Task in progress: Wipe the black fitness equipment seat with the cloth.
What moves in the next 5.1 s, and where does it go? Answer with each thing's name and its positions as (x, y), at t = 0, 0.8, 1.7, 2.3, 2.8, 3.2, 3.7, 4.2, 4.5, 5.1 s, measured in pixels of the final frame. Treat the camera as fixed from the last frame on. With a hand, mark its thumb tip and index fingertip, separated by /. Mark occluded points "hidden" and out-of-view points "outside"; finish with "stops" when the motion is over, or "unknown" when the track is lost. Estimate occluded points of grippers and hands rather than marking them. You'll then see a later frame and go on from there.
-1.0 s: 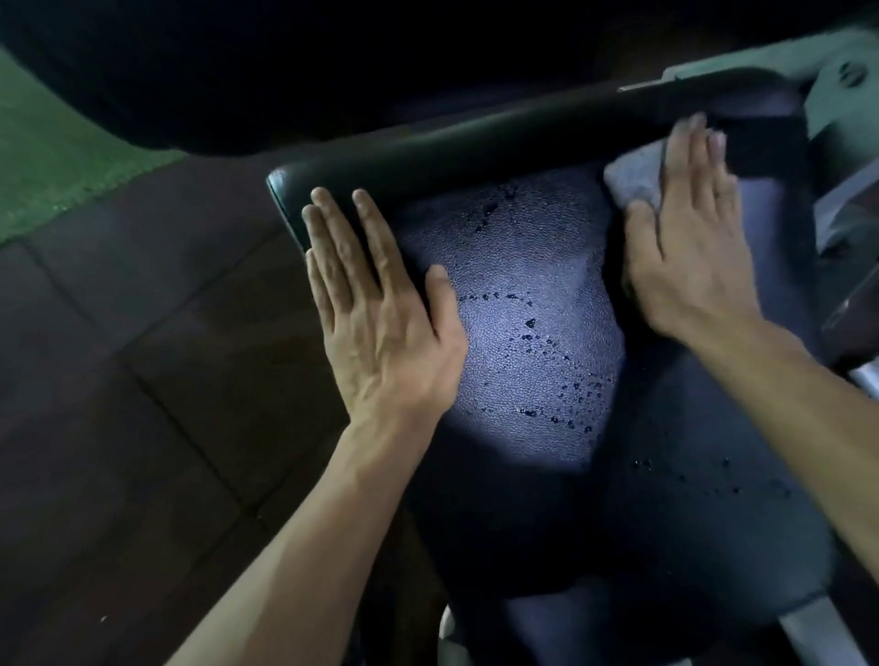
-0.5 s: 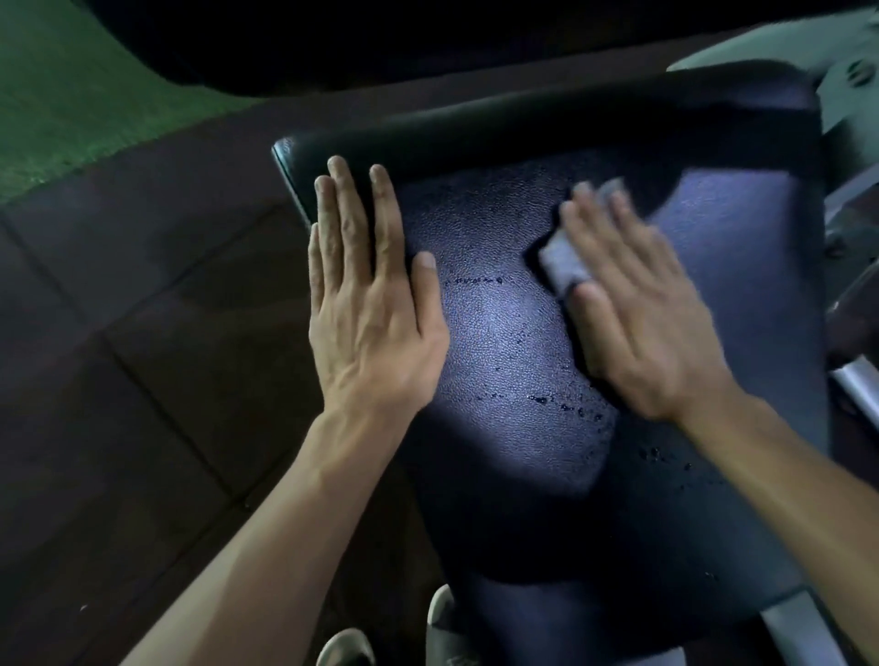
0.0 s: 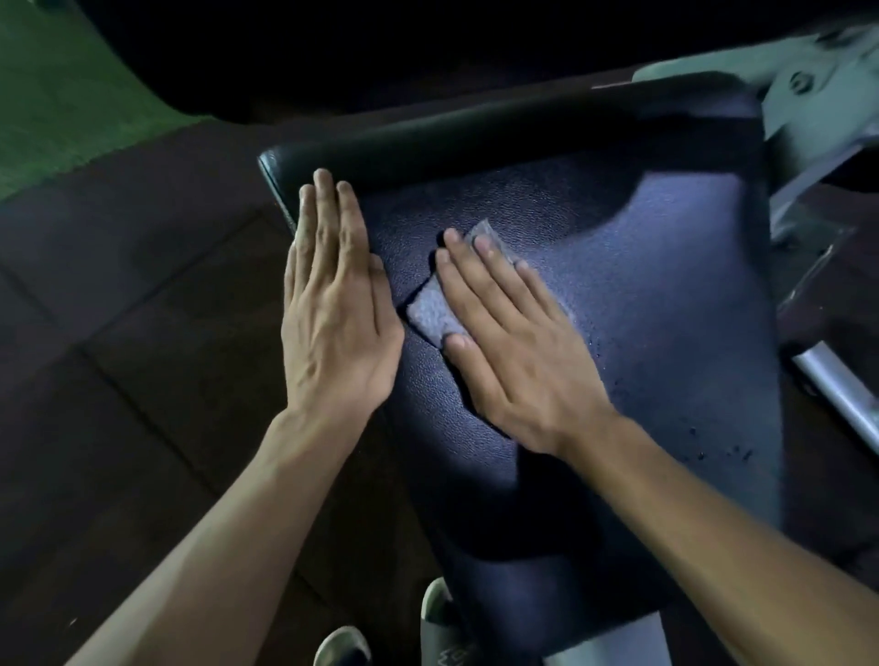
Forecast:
grey cleaning cloth: (470, 288) (506, 302) (607, 329) (688, 517) (715, 543) (661, 482) (654, 416) (706, 258) (637, 420) (624, 495)
left hand: (363, 253)/(324, 178) (601, 315)/(582, 227) (594, 215)/(622, 150) (619, 306)/(667, 256) (617, 307)/(664, 254) (611, 303)/(657, 241) (598, 290)/(633, 222) (539, 261)/(560, 186) (544, 262)/(563, 184) (547, 271)/(568, 188)
right hand: (450, 333)/(440, 256) (677, 251)/(673, 206) (668, 342)/(716, 315) (718, 474)/(756, 524) (746, 502)/(792, 549) (663, 442)/(719, 442) (624, 389)/(678, 365) (698, 216)/(758, 214) (639, 390)/(694, 381) (631, 460)/(683, 466)

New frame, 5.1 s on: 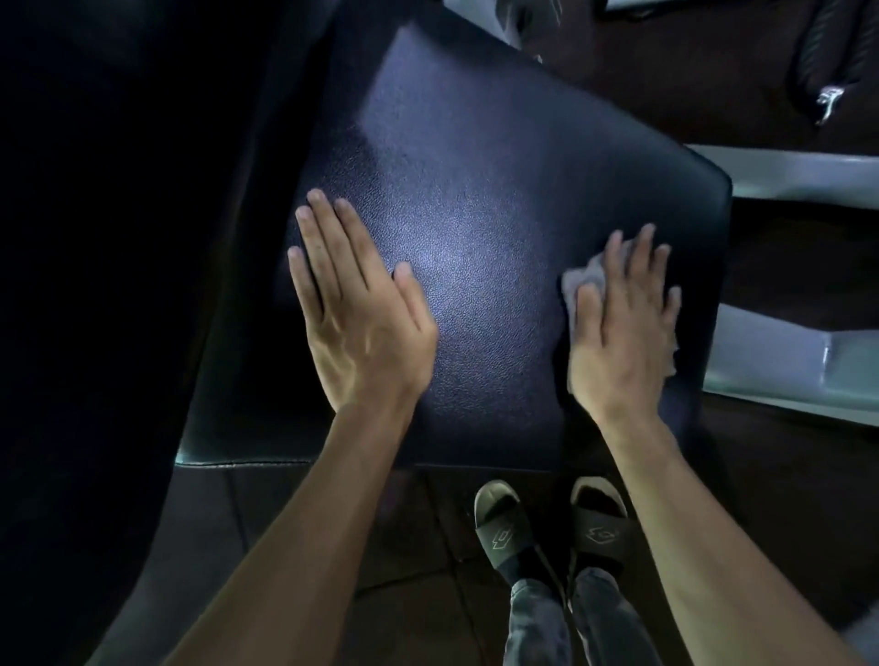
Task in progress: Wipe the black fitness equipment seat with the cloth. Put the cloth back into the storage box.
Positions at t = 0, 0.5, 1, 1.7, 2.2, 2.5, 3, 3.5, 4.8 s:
grey cleaning cloth: (614, 305) (496, 384) hidden hidden hidden hidden hidden hidden hidden
left hand: (393, 267)/(327, 208) (407, 346)/(372, 277) unknown
right hand: (590, 285)/(622, 237) (485, 398)/(482, 343) unknown

